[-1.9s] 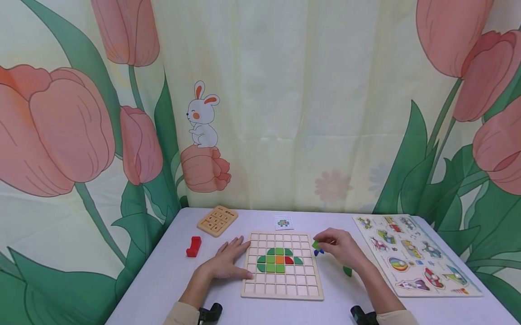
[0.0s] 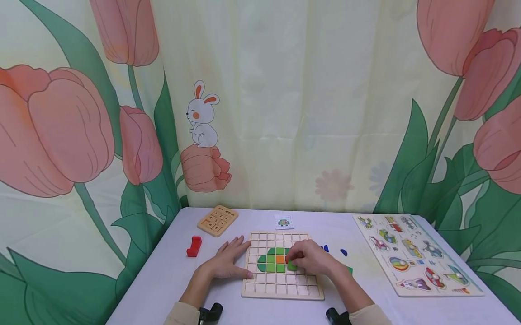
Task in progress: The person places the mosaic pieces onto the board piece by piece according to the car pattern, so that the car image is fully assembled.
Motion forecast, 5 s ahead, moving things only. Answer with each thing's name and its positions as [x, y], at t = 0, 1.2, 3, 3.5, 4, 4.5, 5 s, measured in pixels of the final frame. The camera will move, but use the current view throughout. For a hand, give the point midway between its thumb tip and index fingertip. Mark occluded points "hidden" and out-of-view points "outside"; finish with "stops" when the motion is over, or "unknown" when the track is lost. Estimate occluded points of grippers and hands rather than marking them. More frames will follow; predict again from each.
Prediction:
dark green quarter-circle tile: [350, 270] [350, 270] [346, 268] [333, 262] [316, 257] [308, 258] [302, 255]
right hand: [291, 264] [291, 267] [349, 272] [335, 267] [319, 258] [310, 260] [304, 258]

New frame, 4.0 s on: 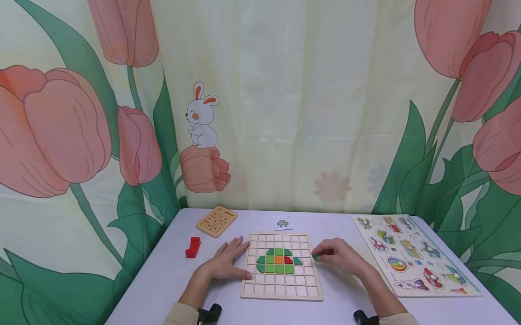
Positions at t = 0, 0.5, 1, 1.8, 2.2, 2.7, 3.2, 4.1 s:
dark green quarter-circle tile: [315, 257] [307, 258] [301, 256] [298, 269] stops
right hand: [318, 258] [309, 260] [303, 259] [299, 270] [298, 271] [298, 272] [302, 254] [337, 247]

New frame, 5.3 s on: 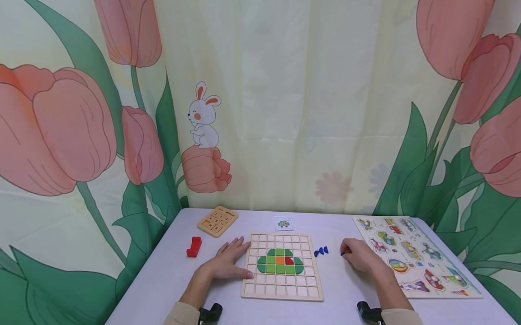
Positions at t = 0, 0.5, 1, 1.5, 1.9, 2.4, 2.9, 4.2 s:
blue semicircle tile: [343, 255] [340, 253] [336, 251] [315, 254] [296, 268] [291, 281] stops
right hand: [346, 256] [344, 255] [340, 253] [317, 254] [299, 268] [293, 280] stops

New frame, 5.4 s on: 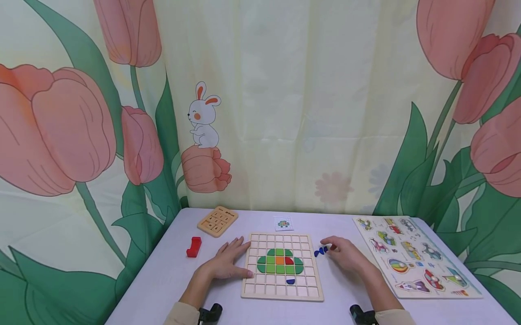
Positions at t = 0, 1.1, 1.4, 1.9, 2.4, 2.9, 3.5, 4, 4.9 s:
blue semicircle tile: [326, 249] [326, 255] [326, 257] [312, 252] [292, 266] [289, 277] stops
right hand: [327, 250] [330, 258] [330, 259] [315, 255] [295, 269] [290, 280] [290, 279] [297, 261] [324, 252]

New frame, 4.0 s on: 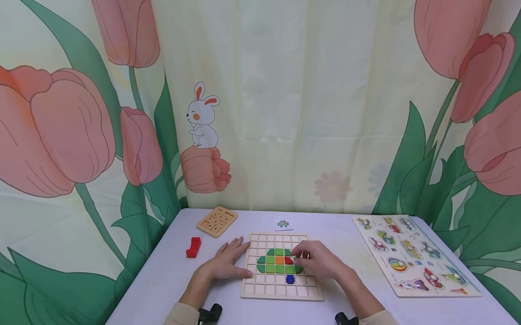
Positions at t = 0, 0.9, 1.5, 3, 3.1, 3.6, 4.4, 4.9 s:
blue semicircle tile: [321, 250] [320, 249] [325, 253] [283, 254] [278, 260] [269, 277] stops
right hand: [296, 261] [324, 252] [326, 257] [284, 255] [280, 261] [271, 277] [269, 280] [270, 281]

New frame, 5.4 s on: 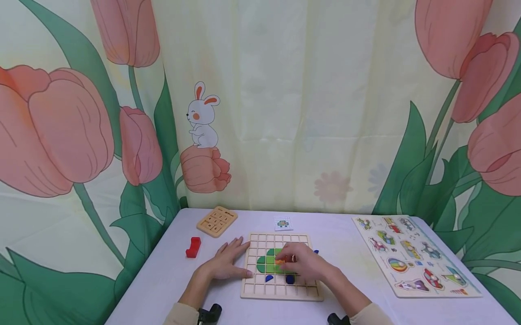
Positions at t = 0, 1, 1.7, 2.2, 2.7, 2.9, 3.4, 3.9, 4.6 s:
blue semicircle tile: [317, 252] [317, 252] [318, 257] [321, 259] [323, 258] [323, 259] [309, 252] [290, 260] [271, 281]
right hand: [280, 267] [320, 253] [321, 261] [325, 260] [325, 259] [324, 259] [310, 251] [291, 259] [274, 283]

